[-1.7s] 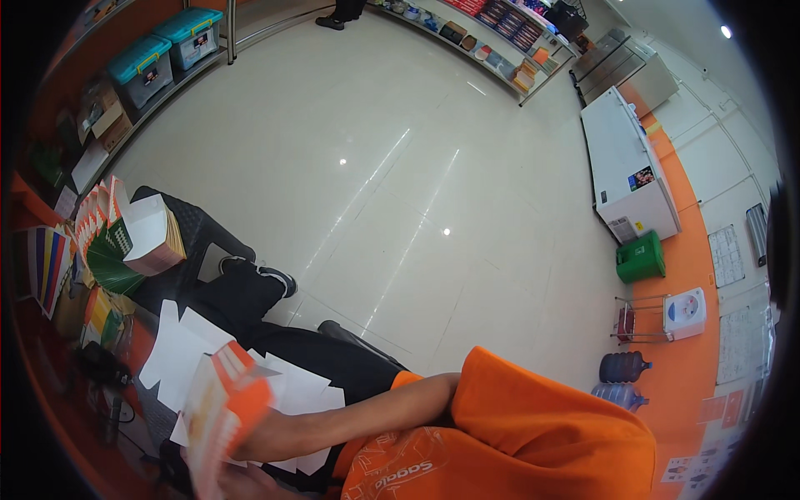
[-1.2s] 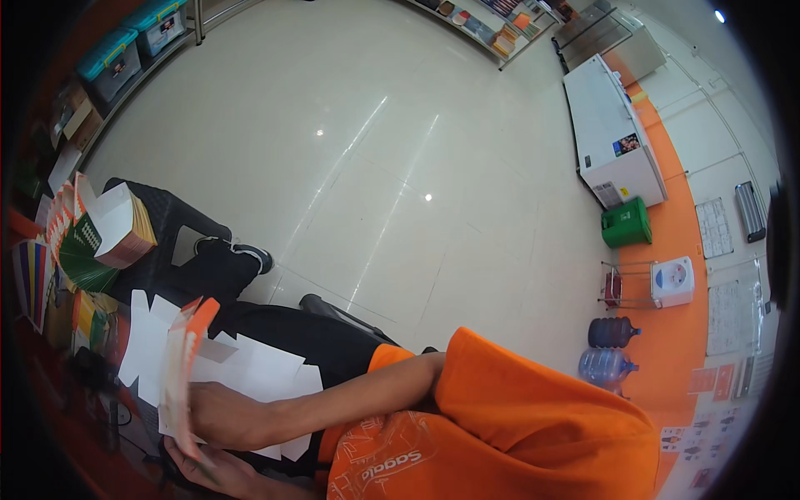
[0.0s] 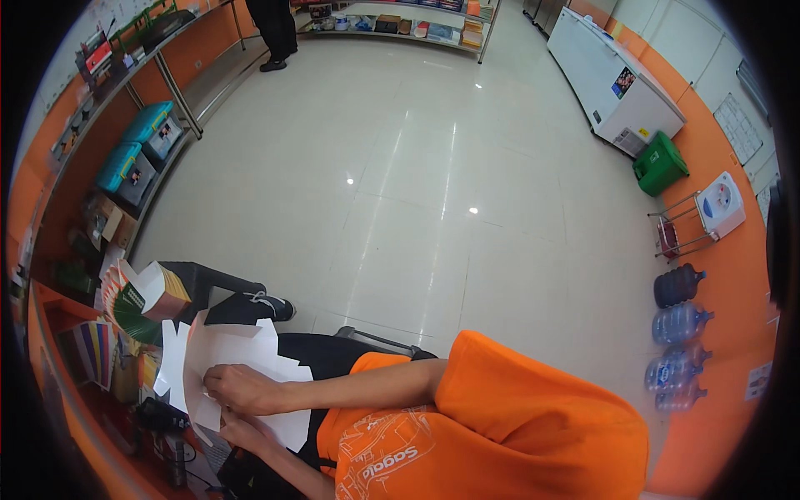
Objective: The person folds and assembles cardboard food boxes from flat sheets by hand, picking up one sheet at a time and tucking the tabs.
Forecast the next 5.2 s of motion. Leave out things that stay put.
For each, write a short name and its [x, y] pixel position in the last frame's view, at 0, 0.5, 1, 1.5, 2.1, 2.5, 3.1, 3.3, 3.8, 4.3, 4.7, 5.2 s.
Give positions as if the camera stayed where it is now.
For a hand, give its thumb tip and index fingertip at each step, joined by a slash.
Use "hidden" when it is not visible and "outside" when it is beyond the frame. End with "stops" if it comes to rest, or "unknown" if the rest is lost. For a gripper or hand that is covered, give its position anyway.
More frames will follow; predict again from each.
orange, green and white cardboard food box: [200, 375] [190, 358] [205, 384] [245, 422] [231, 364] [228, 364] [217, 311] [205, 311] [201, 321] [227, 338] [238, 343] [232, 380]
left hand: [215, 398]/[221, 392] [202, 402]/[210, 396] [213, 422]/[196, 410] [253, 429]/[238, 428] [225, 397]/[223, 389] [222, 401]/[223, 391] [211, 377]/[213, 372] [211, 374]/[211, 371] [216, 376]/[213, 370] [219, 385]/[220, 376] [229, 387]/[219, 383] [243, 390]/[224, 385]
right hand: [216, 397]/[214, 389] [209, 401]/[207, 394] [225, 421]/[214, 414] [261, 457]/[243, 449] [233, 388]/[221, 376] [224, 392]/[217, 374] [247, 353]/[245, 344] [243, 348]/[233, 334] [225, 366]/[219, 341] [226, 375]/[220, 366] [226, 393]/[219, 380] [219, 393]/[213, 387]

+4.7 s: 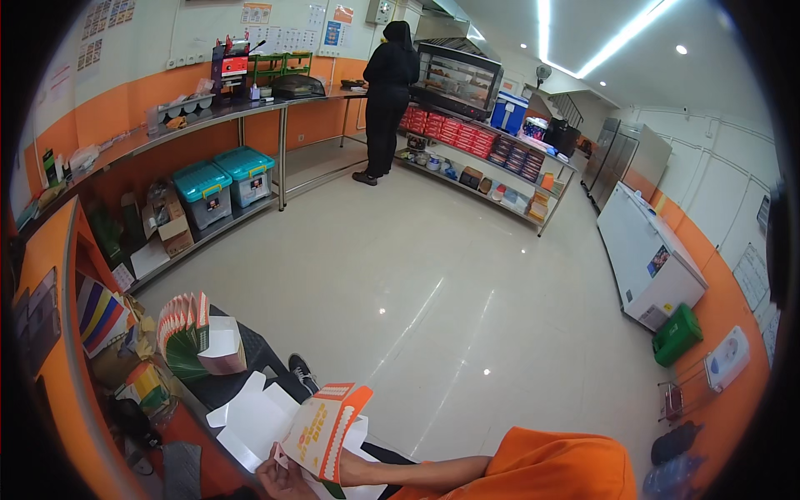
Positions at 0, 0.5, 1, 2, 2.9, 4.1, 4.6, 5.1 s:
orange, green and white cardboard food box: [322, 431] [298, 458] [302, 454] [340, 470] [345, 486] [366, 481] [322, 494] [344, 484]
left hand: [286, 462]/[270, 453] [291, 467]/[271, 456] [292, 463]/[290, 466] [245, 451]/[277, 425] [314, 467]/[303, 444] [339, 475]/[333, 460] [279, 440]/[287, 434] [306, 440]/[297, 434]
right hand: [302, 469]/[296, 456] [297, 468]/[289, 461] [339, 427]/[330, 387] [334, 412]/[329, 400] [352, 452]/[320, 440] [354, 461]/[339, 449] [329, 453]/[307, 432] [313, 447]/[282, 425]

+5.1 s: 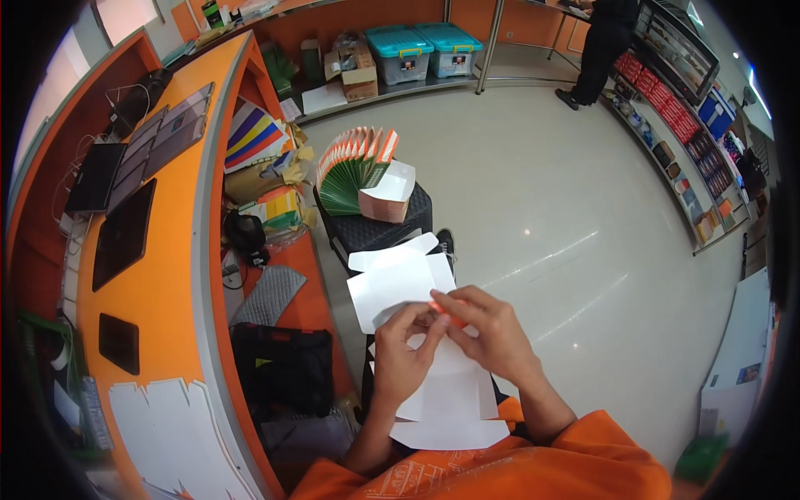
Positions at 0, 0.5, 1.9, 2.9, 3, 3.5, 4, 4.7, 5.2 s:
orange, green and white cardboard food box: [450, 381] [443, 371] [437, 360] [423, 350] [426, 348] [415, 344] [416, 344] [398, 346] [399, 348]
left hand: [445, 319]/[438, 309] [427, 312]/[424, 308] [429, 316]/[427, 299] [427, 327]/[421, 307] [426, 330]/[421, 313] [422, 337]/[417, 323] [446, 360]/[434, 331] [444, 377]/[429, 332] [451, 388]/[432, 337]
right hand: [447, 329]/[434, 293] [463, 319]/[456, 312] [455, 308]/[445, 299] [444, 324]/[435, 308] [444, 328]/[435, 313] [434, 347]/[431, 328] [451, 352]/[448, 338] [446, 354]/[454, 333] [442, 358]/[442, 345]

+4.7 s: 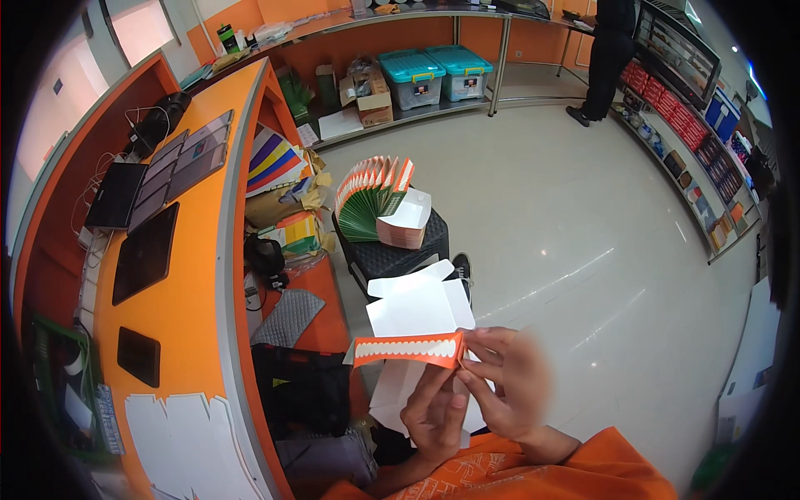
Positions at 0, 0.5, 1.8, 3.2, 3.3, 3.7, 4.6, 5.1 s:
orange, green and white cardboard food box: [412, 369] [413, 370] [455, 390] [493, 349] stops
left hand: [456, 398]/[443, 355] [463, 409]/[446, 360] [421, 352]/[414, 329] [453, 357]/[452, 342] [454, 358]/[453, 343] stops
right hand: [458, 376]/[466, 356] [455, 380]/[454, 368] [453, 373]/[462, 322] [469, 359]/[469, 350] [470, 359]/[470, 352] [467, 362]/[470, 357] [472, 362]/[478, 360] [472, 361]/[478, 356]

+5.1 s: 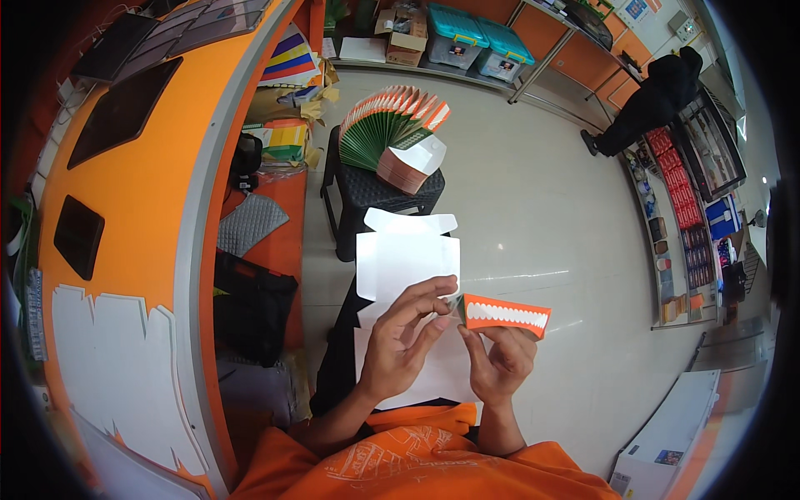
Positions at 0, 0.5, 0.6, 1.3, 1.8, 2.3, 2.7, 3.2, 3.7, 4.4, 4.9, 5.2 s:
orange, green and white cardboard food box: [494, 322] [495, 325] [499, 324] [494, 320] [501, 324] [499, 329] [490, 333] [493, 340] [490, 334] [495, 349] [485, 365] [490, 365]
left hand: [446, 318]/[449, 311] [449, 322]/[453, 313] [451, 324]/[455, 317] [452, 327]/[455, 322] [457, 333]/[464, 324] [471, 345]/[462, 316] [463, 331]/[457, 298] [468, 319]/[456, 283] [470, 306]/[457, 273] [456, 301]/[447, 274] [473, 298]/[477, 277] [478, 303]/[473, 306]
right hand: [461, 329]/[472, 326] [461, 331]/[473, 329] [463, 330]/[479, 324] [468, 330]/[474, 320] [475, 330]/[476, 325] [475, 335]/[482, 321] [473, 325]/[473, 312] [475, 305]/[473, 300] [473, 296]/[473, 296] [515, 355]/[526, 319] [530, 294]/[522, 275] [530, 289]/[514, 293]

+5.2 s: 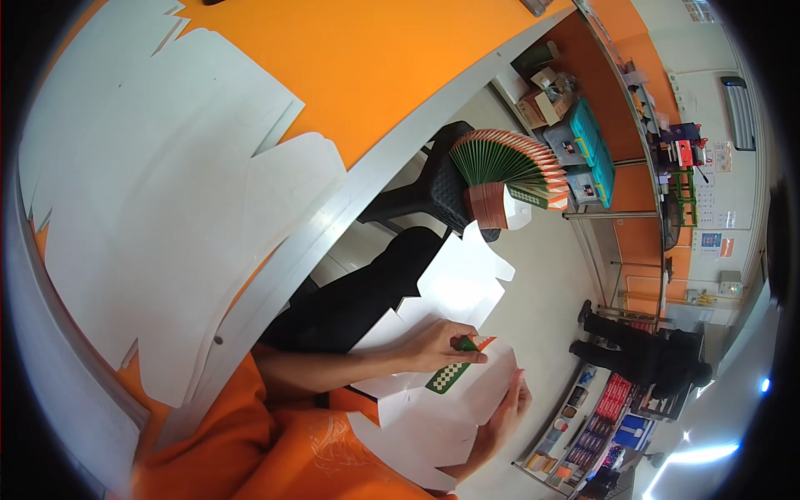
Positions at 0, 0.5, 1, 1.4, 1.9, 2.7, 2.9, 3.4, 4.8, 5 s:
orange, green and white cardboard food box: [450, 406] [434, 406] [441, 406] [461, 396] [468, 328] [488, 312] [490, 308] [489, 302] [489, 327] [505, 331]
left hand: [483, 354]/[471, 352] [480, 342]/[474, 343] [479, 355]/[478, 347] [476, 367]/[464, 372] [457, 297]/[452, 305] [468, 323]/[467, 281] [471, 321]/[468, 277] [469, 329]/[472, 283] [472, 352]/[476, 343] [473, 362]/[478, 354]
right hand: [521, 372]/[505, 366] [506, 361]/[485, 366] [522, 362]/[502, 370] [540, 374]/[539, 370] [476, 404]/[504, 368] [508, 375]/[521, 362] [478, 380]/[531, 362] [458, 375]/[503, 360] [518, 365]/[515, 351] [500, 371]/[502, 357]

